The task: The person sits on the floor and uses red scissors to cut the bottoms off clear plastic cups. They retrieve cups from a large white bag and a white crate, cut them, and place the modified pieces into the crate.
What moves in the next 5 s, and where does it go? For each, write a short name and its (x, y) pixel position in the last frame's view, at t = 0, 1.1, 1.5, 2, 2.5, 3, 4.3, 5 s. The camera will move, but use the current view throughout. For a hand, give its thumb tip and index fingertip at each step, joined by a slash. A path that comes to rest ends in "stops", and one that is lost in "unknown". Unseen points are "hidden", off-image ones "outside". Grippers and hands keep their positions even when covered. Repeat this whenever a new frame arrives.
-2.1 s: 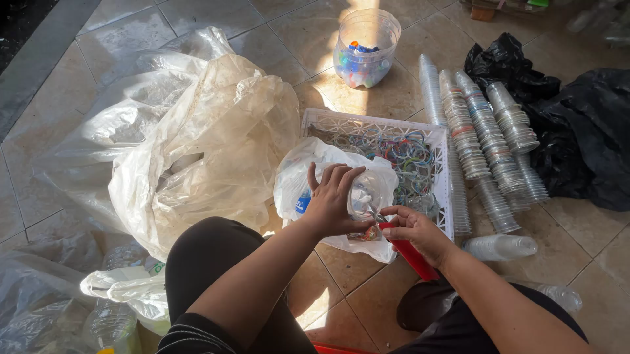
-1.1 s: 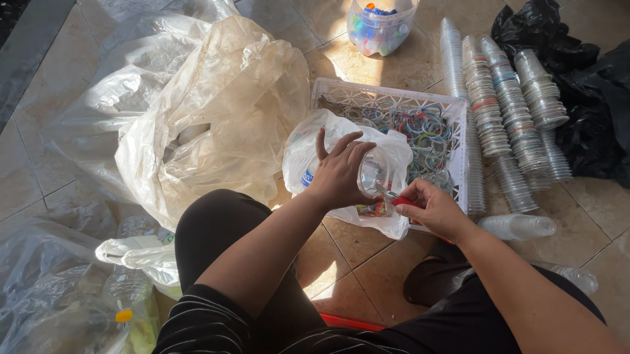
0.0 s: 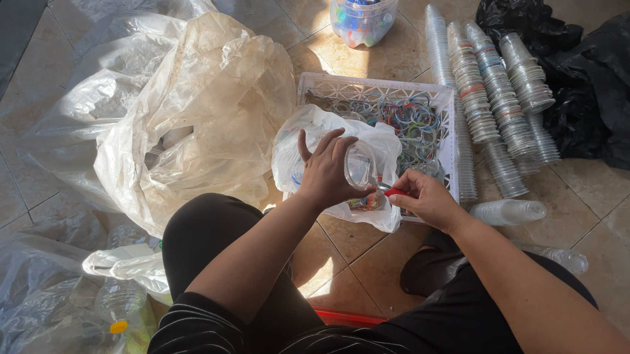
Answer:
clear plastic cup: (360, 166) (363, 173) (362, 176) (364, 179) (362, 178) (364, 176) (362, 182) (366, 190)
left hand: (374, 194)/(357, 138) (379, 197)/(359, 145) (372, 202)/(360, 148) (370, 205)/(365, 154) (376, 203)/(362, 150) (375, 201)/(360, 148) (371, 209)/(365, 157) (370, 218)/(371, 167)

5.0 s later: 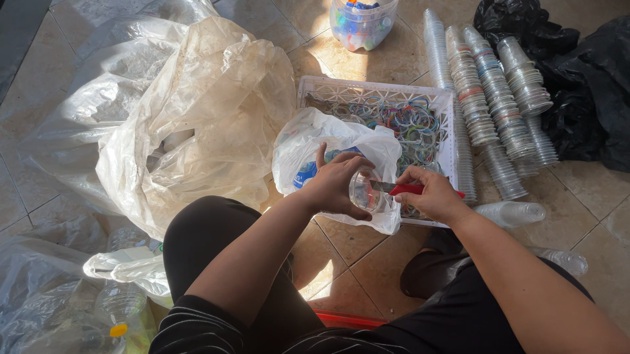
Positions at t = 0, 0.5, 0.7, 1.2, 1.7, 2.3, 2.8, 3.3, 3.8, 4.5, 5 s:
red-handled utility knife: (408, 190) (409, 189) (408, 191) (406, 189) (407, 189) (407, 188) (403, 193) (400, 183) (397, 182) (388, 206) (413, 190)
clear plastic cup: (366, 190) (364, 190) (367, 194) (365, 195) (364, 196) (365, 195) (366, 189) (362, 180) (359, 174) (352, 167) (360, 165)
left hand: (370, 218)/(371, 168) (366, 219)/(370, 169) (367, 223)/(374, 174) (363, 222)/(373, 176) (364, 222)/(372, 174) (362, 224)/(371, 176) (365, 219)/(369, 166) (371, 206)/(364, 160) (367, 201)/(361, 154) (362, 198)/(345, 137) (374, 200)/(350, 137)
right hand: (395, 201)/(398, 185) (396, 202)/(397, 187) (395, 203)/(396, 188) (395, 203)/(394, 186) (397, 202)/(395, 187) (397, 202)/(395, 188) (393, 207)/(388, 179) (391, 188)/(378, 171) (389, 181)/(378, 163) (389, 207)/(384, 191) (389, 171)/(388, 175)

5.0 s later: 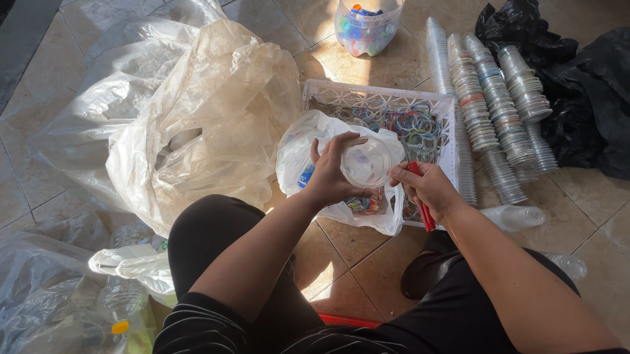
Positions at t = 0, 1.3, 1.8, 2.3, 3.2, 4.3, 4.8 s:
red-handled utility knife: (418, 189) (394, 186) (394, 188) (394, 187) (398, 184) (403, 186) (412, 194)
clear plastic cup: (366, 163) (363, 200) (357, 197) (352, 202) (357, 196) (356, 201) (365, 198)
left hand: (380, 197)/(357, 135) (366, 165)/(363, 163) (366, 172)/(365, 171) (364, 174)/(360, 175) (364, 170)/(366, 171) (361, 165)/(358, 166) (359, 159)/(355, 159)
right hand: (394, 170)/(393, 174) (390, 185)/(393, 184) (388, 189)/(392, 190) (388, 189)/(391, 192) (392, 181)/(393, 186) (399, 177)/(397, 177) (408, 174)/(395, 158)

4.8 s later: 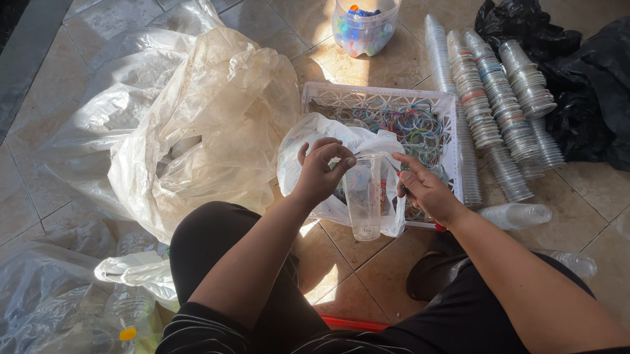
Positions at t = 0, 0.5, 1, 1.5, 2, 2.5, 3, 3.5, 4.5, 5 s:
red-handled utility knife: (411, 192) (413, 192) (394, 182) (397, 183) (396, 183) (399, 183) (400, 184) (400, 184) (409, 184) (411, 196)
clear plastic cup: (363, 197) (365, 202) (365, 173) (360, 182) (360, 180) (352, 185) (353, 185) (353, 186) (360, 190) (365, 203)
left hand: (355, 158)/(352, 158) (353, 157)/(353, 159) (369, 183)/(363, 168) (363, 173)/(358, 173) (367, 174)/(358, 174) (367, 176)/(359, 175) (371, 177)/(360, 178) (372, 178)/(360, 178) (358, 168)/(353, 171) (357, 166)/(351, 165)
right hand: (406, 171)/(393, 156) (407, 169)/(392, 153) (390, 178)/(376, 163) (389, 185)/(386, 161) (390, 181)/(386, 165) (392, 182)/(387, 168) (391, 182)/(387, 170) (390, 182)/(387, 171) (404, 177)/(397, 166) (404, 181)/(392, 156)

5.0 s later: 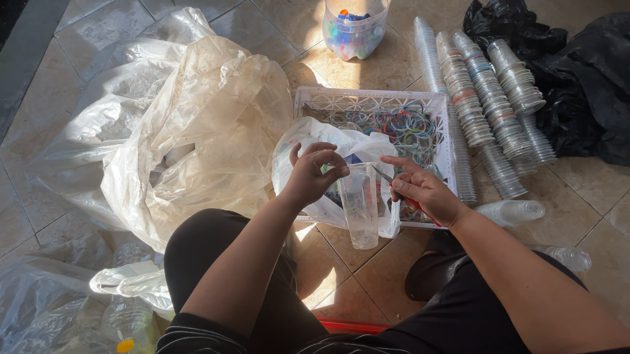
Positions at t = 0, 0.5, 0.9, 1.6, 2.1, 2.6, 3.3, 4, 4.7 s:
red-handled utility knife: (405, 196) (400, 187) (391, 186) (415, 172) (404, 197) (397, 183) (396, 175) (406, 194) (413, 190)
clear plastic cup: (359, 205) (362, 207) (366, 188) (356, 196) (352, 191) (352, 214) (353, 202) (355, 204) (367, 172)
left hand: (350, 169)/(344, 168) (355, 175)/(349, 172) (363, 182)/(360, 179) (351, 173)/(349, 173) (341, 165)/(341, 164) (343, 167)/(343, 167) (356, 173)/(353, 173) (340, 162)/(341, 164) (373, 191)/(372, 190)
right hand: (397, 181)/(384, 157) (397, 178)/(380, 166) (388, 182)/(373, 171) (415, 160)/(404, 150) (393, 177)/(382, 156) (388, 183)/(377, 167) (390, 170)/(382, 159) (394, 172)/(380, 156) (392, 175)/(393, 179)

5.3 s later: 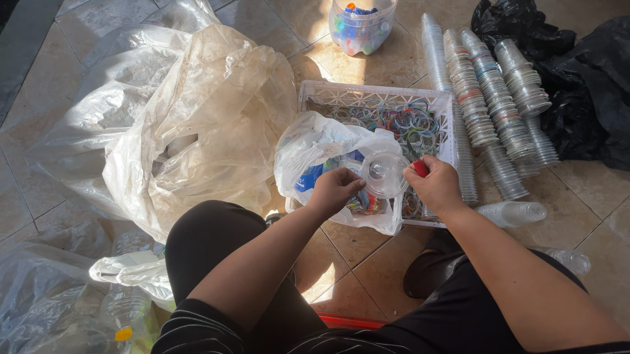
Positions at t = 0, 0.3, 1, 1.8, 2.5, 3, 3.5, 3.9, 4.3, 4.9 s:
red-handled utility knife: (420, 169) (420, 172) (408, 182) (423, 169) (409, 181) (398, 175) outside (629, 276) (584, 269) (585, 220)
clear plastic cup: (385, 175) (386, 182) (381, 198) (388, 179) (357, 164) (362, 174) (609, 177) (577, 260) (549, 259) (537, 255)
left hand: (363, 183)/(358, 183) (358, 186)/(356, 187) (359, 189)/(359, 186) (348, 177)/(344, 163) (364, 187)/(343, 156) (353, 196)/(352, 157) (355, 202)/(356, 176) (355, 204)/(359, 181) (356, 205)/(358, 187) (360, 197)/(363, 177)
right hand: (408, 172)/(414, 172) (409, 173)/(416, 170) (397, 190)/(402, 183) (409, 173)/(413, 175) (392, 183)/(398, 167) (372, 179)/(389, 155) outside (596, 260)/(619, 273) (554, 261)/(576, 267) (551, 211)/(591, 206)

